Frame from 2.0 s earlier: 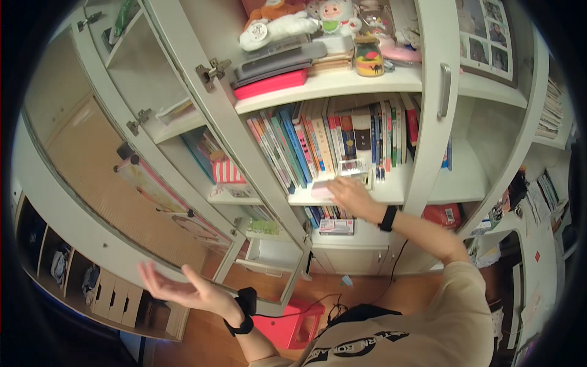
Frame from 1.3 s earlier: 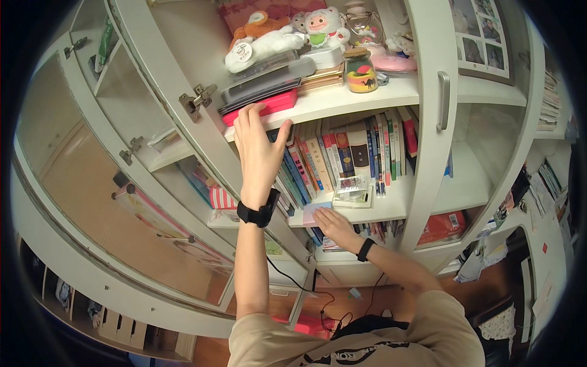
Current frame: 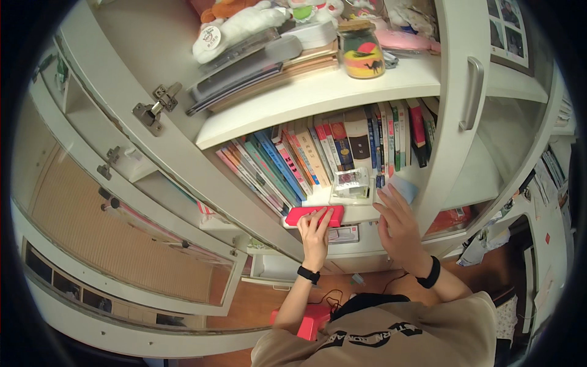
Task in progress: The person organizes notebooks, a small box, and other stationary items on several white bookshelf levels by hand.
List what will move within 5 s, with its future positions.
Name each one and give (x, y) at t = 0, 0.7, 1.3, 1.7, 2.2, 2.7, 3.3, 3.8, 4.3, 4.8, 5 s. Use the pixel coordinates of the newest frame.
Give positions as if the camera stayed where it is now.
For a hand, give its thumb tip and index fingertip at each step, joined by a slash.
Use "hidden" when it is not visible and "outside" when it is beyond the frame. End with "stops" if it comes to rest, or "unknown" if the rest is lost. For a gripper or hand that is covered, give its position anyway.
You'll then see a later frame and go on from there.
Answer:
stack of brown notebooks: (293, 73) (293, 73) (293, 73) (293, 73) (293, 73) (235, 85) (245, 84) (256, 82) (247, 95) (261, 88) (277, 85)
stack of dark booklets and grey cases: (246, 72) (246, 72) (263, 46) (261, 38) (261, 40) (261, 34) (264, 31) (264, 34) (268, 37) (265, 42) (265, 42)
left hand: (329, 226)/(331, 210) (293, 195)/(278, 179) (248, 59)/(250, 30) (248, 49)/(247, 24) (251, 52)/(249, 28) (245, 45)/(251, 17) (251, 46)/(256, 16) (249, 47)/(255, 13) (250, 47)/(253, 15) (252, 49)/(252, 19) (251, 50)/(249, 19)
right hand: (387, 217)/(379, 205) (336, 117)/(327, 108) (337, 148)/(329, 146) (289, 67)/(289, 67) (287, 67)/(289, 65) (275, 77)/(261, 79) (277, 65)/(269, 58) (275, 68)/(280, 61) (268, 87)/(265, 78) (295, 102)/(282, 91) (347, 74)/(322, 56)

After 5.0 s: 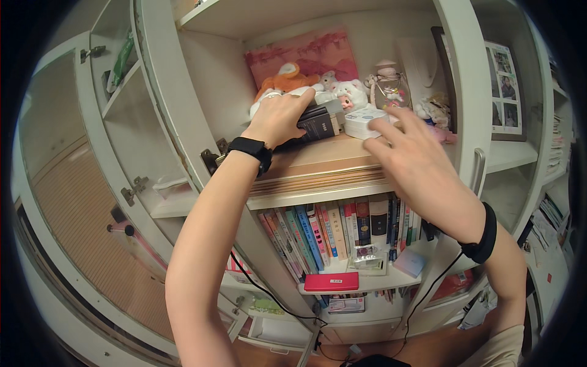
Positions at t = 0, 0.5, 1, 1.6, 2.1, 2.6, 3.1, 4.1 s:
stack of brown notebooks: (321, 165) (321, 165) (322, 168) (311, 166) (312, 169) (318, 166) (325, 171) (351, 213)
stack of dark booklets and grey cases: (315, 123) (316, 121) (314, 122) (312, 122) (315, 120) (317, 121) (317, 123) (310, 154)
cream envelope: (338, 151) (338, 151) (338, 151) (338, 151) (338, 151) (333, 151) (330, 156) (383, 183)
corked jar of colored sand: (403, 134) (413, 132) (421, 136) stops
left hand: (302, 128)/(306, 98) (299, 130)/(304, 98) (297, 131)/(303, 95) (297, 129)/(305, 95) (302, 125)/(310, 94) (301, 125)/(310, 91) (297, 130)/(310, 102) (285, 168)/(306, 140)
right hand: (390, 166)/(375, 150) (423, 151)/(415, 133) (359, 186)/(361, 161) (336, 172)/(329, 162) (368, 183)/(339, 163) (379, 183)/(356, 162) (364, 185)/(344, 172) (393, 229)/(393, 213)

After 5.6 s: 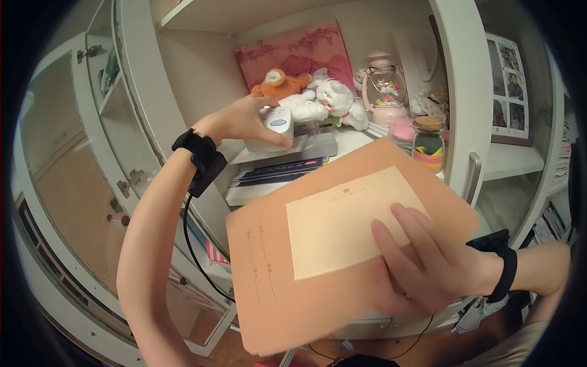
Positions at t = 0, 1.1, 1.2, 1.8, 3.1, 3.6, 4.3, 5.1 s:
stack of brown notebooks: (339, 243) (403, 341) (405, 342) (400, 339) (418, 331) (411, 334) (406, 341) (329, 362)
small white plastic box: (273, 128) (358, 149) (358, 149) (358, 149) (358, 149) (358, 149) (358, 149) hidden
cream envelope: (353, 220) (417, 337) (419, 337) (415, 325) (271, 134) (342, 119) (357, 152) hidden
left hand: (288, 146)/(274, 106) (326, 167)/(345, 121) (308, 169)/(336, 120) (318, 152)/(318, 122) (238, 128)/(243, 128) (316, 123)/(321, 116) (317, 281)/(341, 290) outside/(320, 360)
right hand: (386, 275)/(387, 263) outside outside (438, 360)/(440, 358) (455, 354)/(455, 340) (453, 352)/(455, 342) (451, 349)/(451, 347) outside

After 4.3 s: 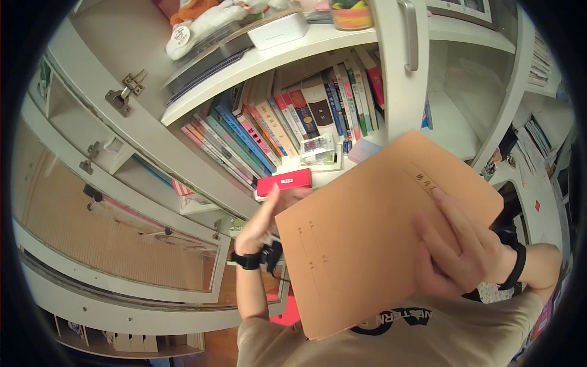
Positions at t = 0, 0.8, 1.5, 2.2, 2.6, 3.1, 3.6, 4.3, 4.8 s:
stack of brown notebooks: (381, 234) (318, 274) outside outside outside (200, 353) (200, 363) (202, 336) (190, 336)
white glass cabinet door: (115, 193) (115, 193) (115, 193) (115, 193) (115, 193) (115, 193) (115, 193) (115, 193) (232, 223)
left hand: (274, 179)/(305, 188) (296, 294)/(310, 274) outside outside outside (198, 361)/(208, 356) (193, 355)/(205, 354) (186, 340)/(202, 336) (182, 333)/(192, 334)
right hand: (441, 246)/(440, 243) (332, 285)/(312, 290) (297, 363)/outside outside/(215, 366) outside outside outside/(209, 355) (182, 343)/(184, 331) (238, 316)/(238, 316)

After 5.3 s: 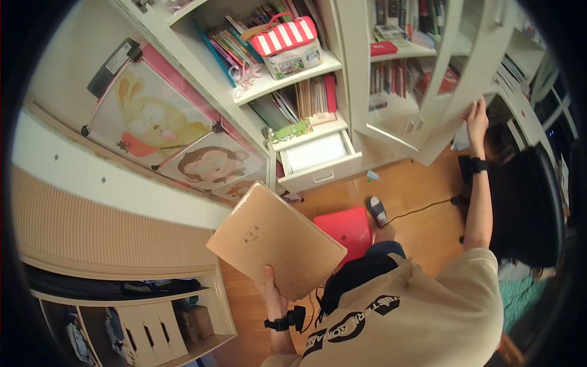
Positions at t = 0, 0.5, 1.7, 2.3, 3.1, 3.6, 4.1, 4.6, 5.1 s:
stack of brown notebooks: (275, 240) (291, 130) (285, 136) (296, 113) (302, 95) (305, 101) (295, 94) (295, 99) (295, 104)
left hand: (266, 266)/(263, 255) (299, 178)/(284, 183) (299, 178)/(284, 182) (310, 152)/(293, 157) (312, 123)/(300, 127) (319, 118)/(306, 121) (319, 110)/(309, 113) (291, 121)/(264, 125) (290, 123)/(268, 123)
right hand: (473, 102)/(479, 93) (337, 143)/(335, 131) (307, 99)/(310, 99) (303, 111)/(302, 106) (315, 112)/(318, 111) (322, 116)/(322, 110) (302, 108)/(316, 102) (306, 117)/(311, 113) (302, 113)/(306, 110)

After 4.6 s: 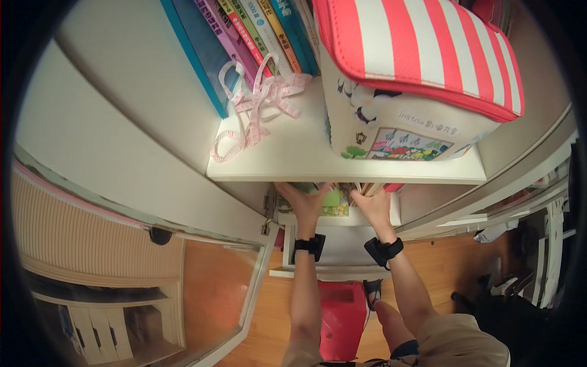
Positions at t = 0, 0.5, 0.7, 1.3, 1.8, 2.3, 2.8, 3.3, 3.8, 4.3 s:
white glass cabinet door: (124, 261) (124, 261) (124, 261) (124, 261) (124, 261) (124, 261) (124, 261) hidden (42, 236) (46, 242)
white drawer: (335, 255) (335, 255) (335, 255) (335, 255) (335, 255) (335, 255) (335, 255) (335, 255) (345, 238) (362, 241)
left hand: (324, 182)/(278, 173) (321, 180)/(286, 169) (324, 197)/(294, 190) (340, 183)/(339, 180) (355, 245)/(358, 237) (291, 364)/(293, 359) (216, 366)/(181, 354) outside/(158, 361) (169, 365)/(151, 359) (173, 366)/(153, 360)
right hand: (352, 191)/(361, 183) (347, 179)/(354, 172) (346, 190)/(362, 181) (356, 184)/(356, 173) (352, 193)/(355, 196) (344, 175)/(350, 171) (428, 303)/(422, 301) (368, 267)/(366, 265) (363, 238)/(363, 232) (369, 236)/(364, 234)

